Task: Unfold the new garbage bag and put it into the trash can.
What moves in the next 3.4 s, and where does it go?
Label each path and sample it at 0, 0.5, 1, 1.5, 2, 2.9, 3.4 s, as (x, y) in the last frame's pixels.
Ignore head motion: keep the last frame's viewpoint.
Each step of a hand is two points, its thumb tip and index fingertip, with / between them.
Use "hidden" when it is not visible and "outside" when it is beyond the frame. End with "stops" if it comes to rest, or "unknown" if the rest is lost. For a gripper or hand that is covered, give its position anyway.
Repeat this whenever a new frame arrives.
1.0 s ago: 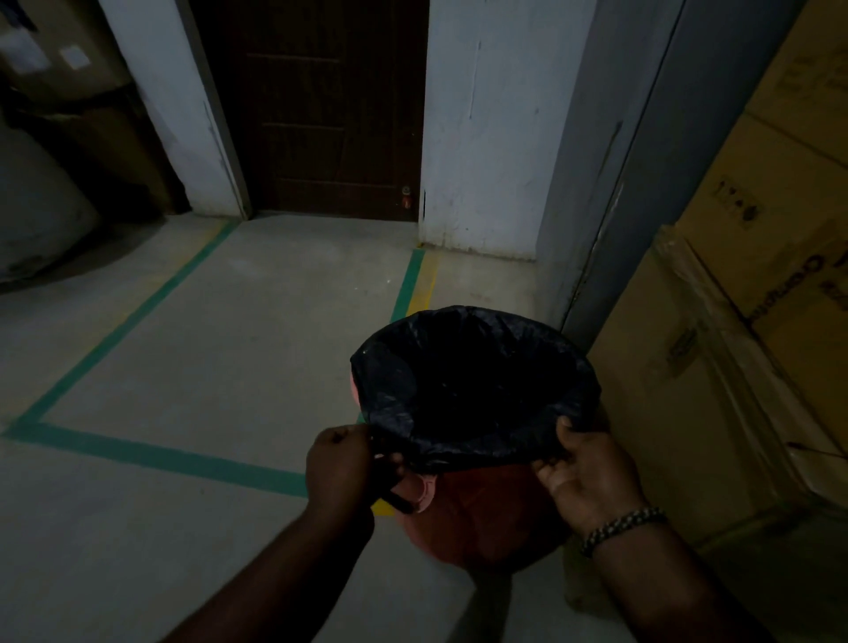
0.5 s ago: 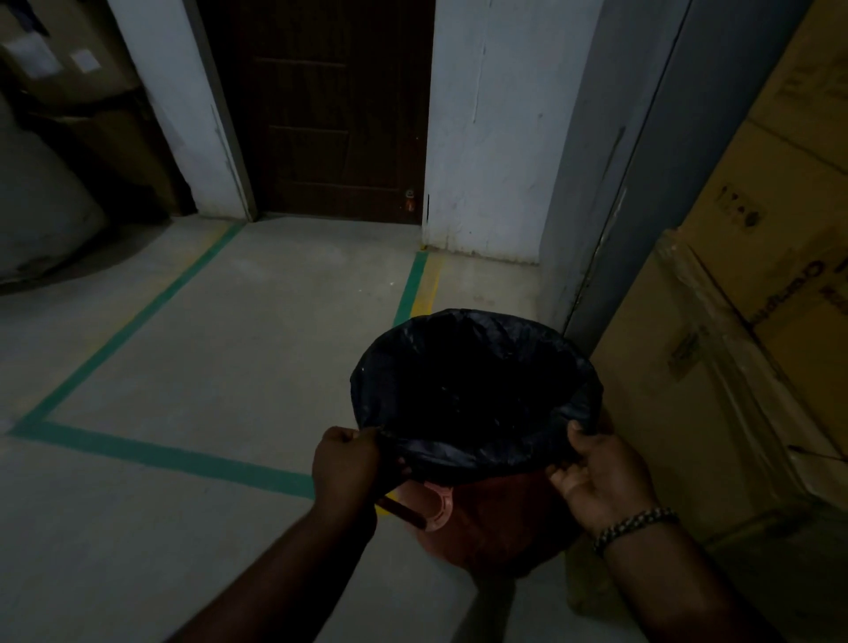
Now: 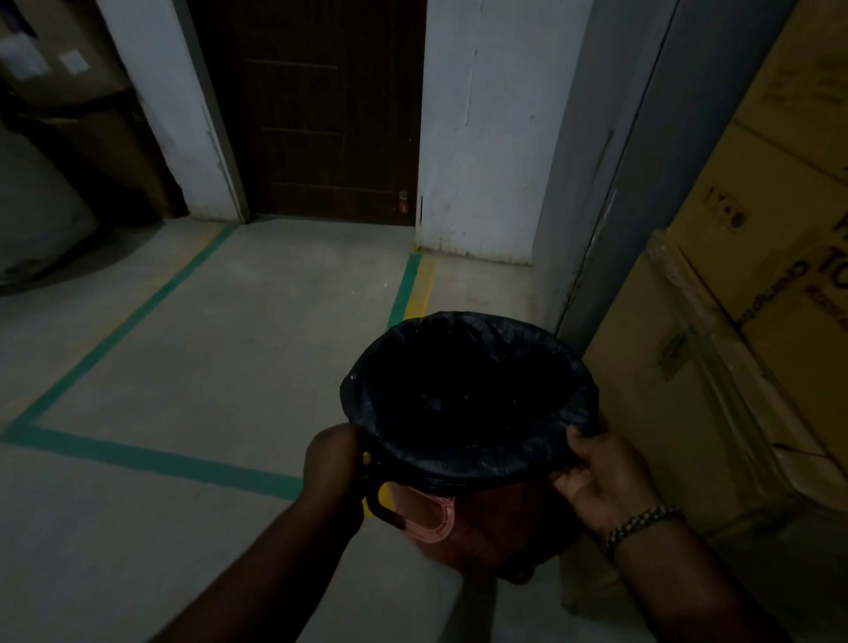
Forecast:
black garbage bag: (470, 399) (471, 414) (466, 437) (471, 437) (467, 453) (442, 482) (442, 478)
red plastic trash can: (477, 510) (471, 520) (462, 529) (470, 535) (476, 551) (450, 583) (452, 586)
left hand: (376, 439)/(380, 437) (377, 408)/(378, 432) (344, 421)/(349, 433) (355, 422)/(360, 426) (358, 397)/(355, 422) (298, 436)/(300, 446) (290, 429)/(298, 448)
right hand: (559, 427)/(553, 422) (554, 449)/(545, 431) (562, 463)/(546, 449) (565, 442)/(558, 438) (587, 436)/(582, 449) (558, 433)/(561, 464) (537, 459)/(571, 463)

